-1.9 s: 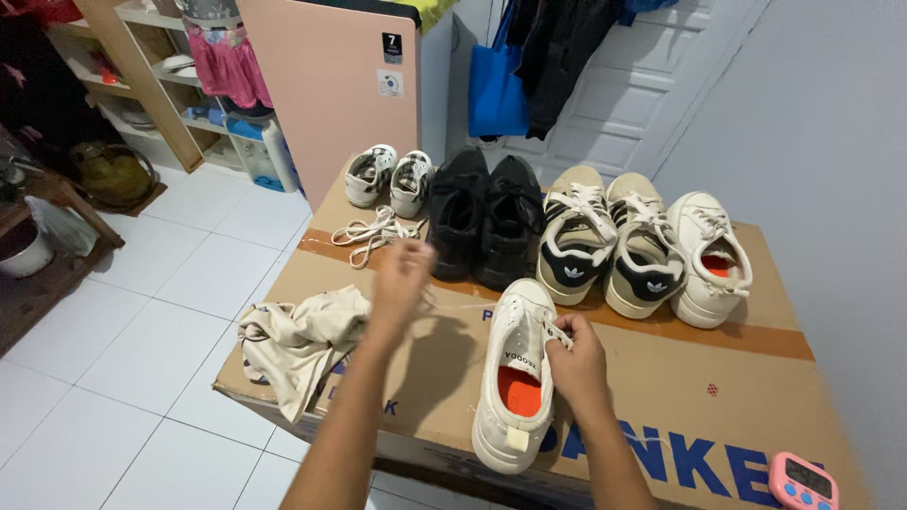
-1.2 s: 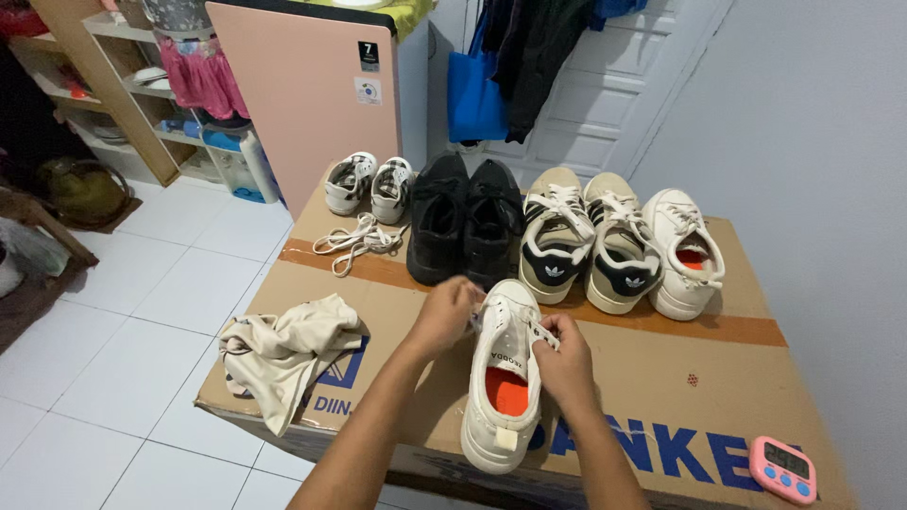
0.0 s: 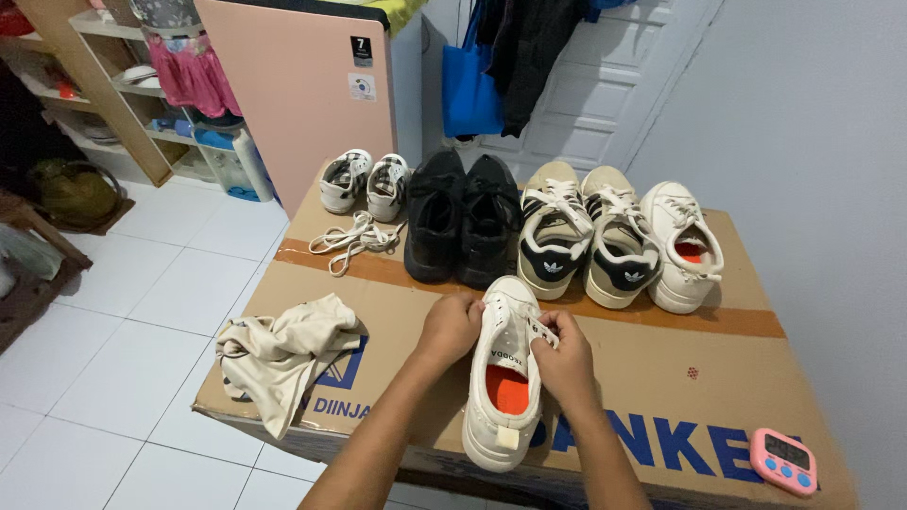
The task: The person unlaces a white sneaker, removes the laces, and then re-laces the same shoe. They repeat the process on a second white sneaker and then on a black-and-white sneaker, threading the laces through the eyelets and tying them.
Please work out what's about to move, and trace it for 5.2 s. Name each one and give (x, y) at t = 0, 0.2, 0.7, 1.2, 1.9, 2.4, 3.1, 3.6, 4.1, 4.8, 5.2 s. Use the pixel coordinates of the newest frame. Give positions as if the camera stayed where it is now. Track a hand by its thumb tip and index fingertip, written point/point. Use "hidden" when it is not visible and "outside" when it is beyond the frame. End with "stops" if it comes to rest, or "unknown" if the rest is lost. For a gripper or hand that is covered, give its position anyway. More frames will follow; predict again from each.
white sneaker with orange insole: (506, 371) (505, 371) (503, 373) (507, 382) (508, 372) (640, 365) (768, 293) (764, 264) (747, 261) stops
white shoelace: (478, 306) (461, 309) (402, 285) (557, 290) (594, 360) (704, 363) (822, 366) (770, 349) stops
left hand: (479, 299)/(475, 305) (446, 275)/(458, 284) (367, 243)/(387, 251) (572, 297)/(578, 297) (502, 362)/(479, 350) (614, 324)/(601, 317) (757, 267)/(760, 238) (752, 255)/(760, 221) (731, 241)/(724, 219) (660, 273)/(657, 262) (646, 270)/(615, 238)
right hand: (539, 339)/(540, 323) (538, 340)/(540, 327) (531, 335)/(536, 320) (544, 329)/(571, 264) (592, 353)/(586, 341) (693, 357)/(690, 346) (815, 359)/(809, 350) (776, 350)/(763, 339) (818, 353)/(801, 314) (711, 278)/(722, 262) (694, 319)/(704, 299)

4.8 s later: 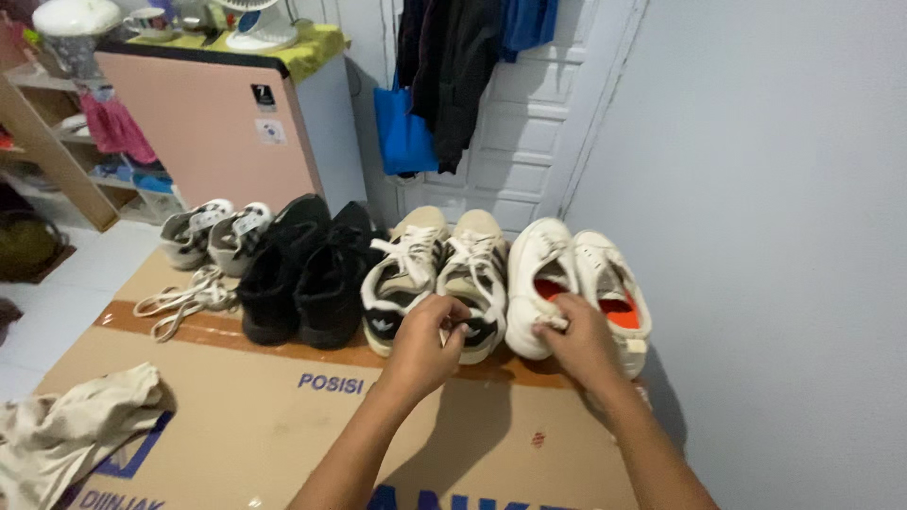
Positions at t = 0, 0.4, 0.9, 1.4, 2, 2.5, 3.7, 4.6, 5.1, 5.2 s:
white sneaker with orange insole: (541, 286) (479, 286) (324, 405) (298, 456) (304, 460) (302, 462) (299, 462) (297, 464) (288, 468) (286, 468)
white shoelace: (550, 251) (550, 251) (550, 251) (550, 251) (392, 379) (383, 377) (388, 376) (400, 386) (391, 388) (390, 387)
left hand: (465, 327)/(463, 316) (427, 329)/(417, 291) (264, 449)/(275, 359) (239, 491)/(254, 407) (278, 420)/(280, 413) (277, 385)/(286, 384) (302, 378)/(316, 391) (293, 414)/(297, 407) (274, 438)/(281, 411) (274, 436)/(280, 411)
right hand: (534, 327)/(550, 309) (461, 384)/(469, 362) (313, 453)/(341, 397) (299, 476)/(319, 424) (303, 448)/(329, 415) (294, 411)/(303, 406) (287, 409)/(297, 403) (326, 420)/(317, 410) (314, 412)/(313, 420) (318, 414)/(322, 434)

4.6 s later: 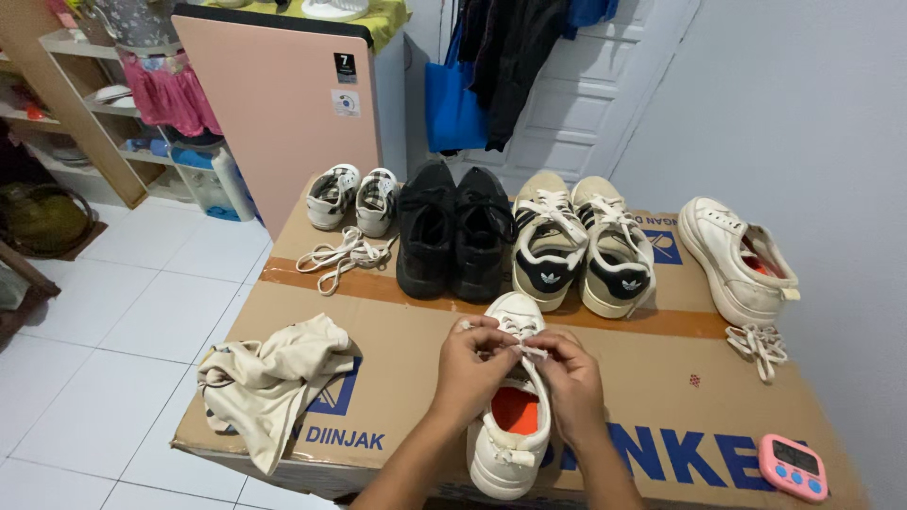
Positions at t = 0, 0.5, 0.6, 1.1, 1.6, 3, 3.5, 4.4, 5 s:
white shoelace: (523, 344) (517, 350) (515, 350) (522, 350) (521, 345) (523, 347) (524, 344) (505, 336) (499, 341)
left hand: (515, 351)/(513, 345) (512, 370)/(512, 347) (512, 367)/(512, 347) (507, 346)/(499, 349) (425, 329)/(410, 313) (492, 364)/(507, 335) (499, 367)/(503, 356) (506, 358)/(505, 283) (476, 348)/(458, 313)
right hand: (537, 358)/(527, 350) (531, 350)/(526, 357) (536, 351)/(535, 370) (547, 367)/(544, 359) (606, 361)/(610, 350) (544, 363)/(552, 354) (545, 364)/(565, 355) (521, 349)/(509, 318) (515, 368)/(519, 355)

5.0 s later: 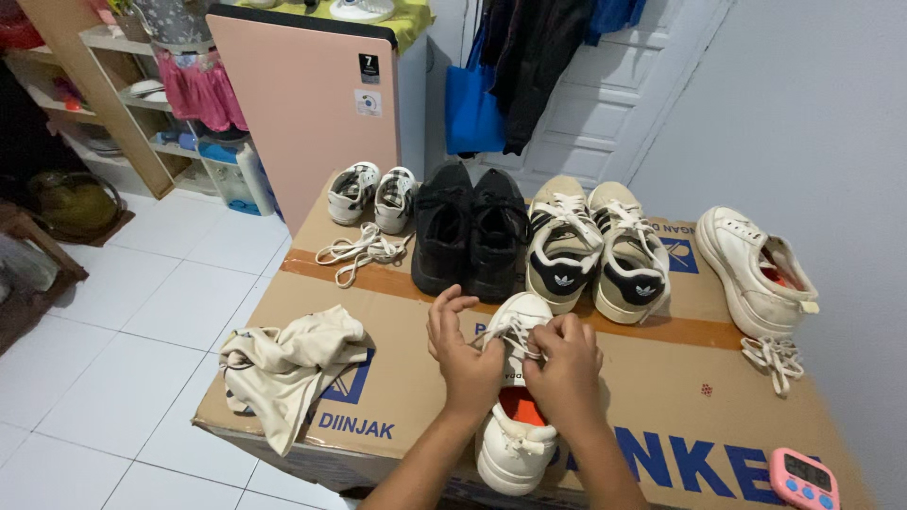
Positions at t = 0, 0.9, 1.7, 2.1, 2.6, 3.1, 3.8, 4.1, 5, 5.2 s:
white shoelace: (514, 333) (550, 345) (532, 332) (529, 332) (522, 328) (515, 329) (552, 338) (545, 337) (536, 328) (513, 321)
left hand: (491, 340)/(475, 304) (518, 349)/(531, 340) (491, 313)/(477, 341) (481, 306)/(468, 289) (497, 326)/(493, 291) (487, 329)/(482, 306) (502, 337)/(515, 322) (508, 338)/(525, 324) (529, 322)/(516, 340) (452, 293)/(468, 314)
right hand: (529, 362)/(533, 349) (546, 378)/(575, 341) (559, 362)/(574, 339) (650, 325)/(659, 316) (554, 353)/(529, 316) (534, 344)/(536, 338) (666, 315)/(691, 310) (548, 368)/(569, 344) (572, 346)/(574, 348) (574, 346)/(577, 347)

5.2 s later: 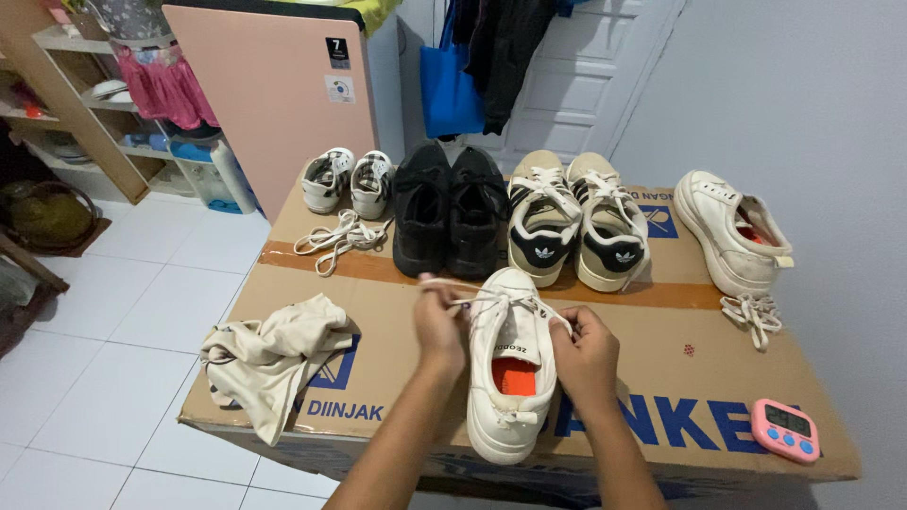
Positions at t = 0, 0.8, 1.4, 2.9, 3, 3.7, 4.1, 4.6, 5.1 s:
white shoelace: (493, 297) (505, 290) (493, 297) (538, 309) (541, 315) (486, 289) stops
left hand: (430, 274)/(448, 294) (497, 304)/(498, 255) (472, 310)/(454, 284) (518, 334)/(515, 300) (514, 334)/(512, 303) (430, 266)/(451, 284) (450, 269)/(374, 258) (498, 327)/(441, 264) (480, 317)/(435, 274)
right hand: (554, 317)/(557, 319) (522, 300)/(511, 288) (522, 328)/(498, 306) (523, 340)/(553, 305) (531, 333)/(560, 299) (548, 321)/(558, 306) (533, 310)/(545, 287) (516, 314)/(509, 299) (500, 279)/(504, 284)

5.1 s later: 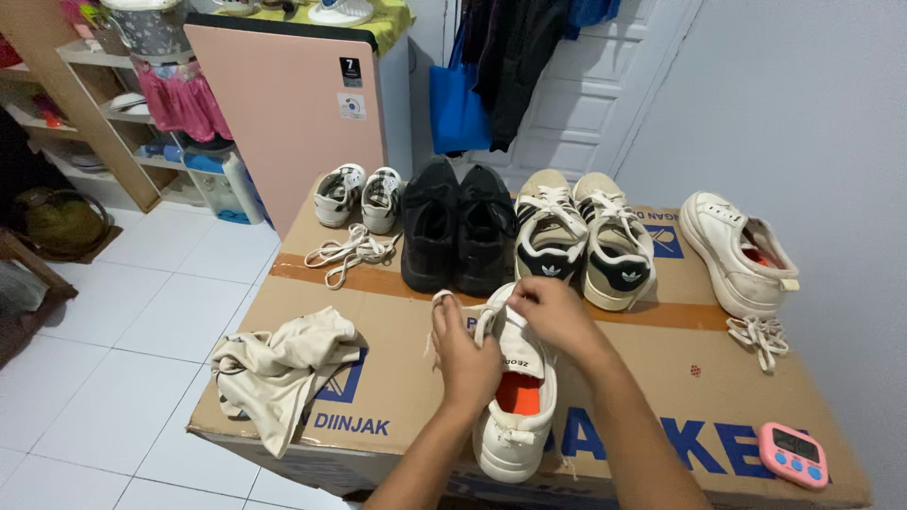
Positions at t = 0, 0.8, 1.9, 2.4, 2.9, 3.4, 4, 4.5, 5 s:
white sneaker with orange insole: (516, 382) (522, 380) (519, 382) (520, 392) (690, 305) (688, 244) stops
white shoelace: (492, 309) (713, 279) (593, 337) (614, 372) (614, 372) (614, 372) (614, 372) (619, 362) (614, 364)
left hand: (487, 336)/(443, 293) (485, 338)/(457, 287) (485, 344)/(483, 308) (502, 358)/(506, 322) (647, 270)/(668, 242) (670, 223)/(682, 195) (625, 269)/(640, 245) (614, 397)/(601, 347) (652, 389)/(630, 307)
right hand: (508, 298)/(511, 304) (880, 288)/(862, 289) (640, 289)/(620, 299) (643, 356)/(645, 342) (774, 346)/(760, 329) (688, 299)/(718, 278) (684, 280)/(702, 265) (655, 375)/(626, 346) (625, 364)/(628, 360)

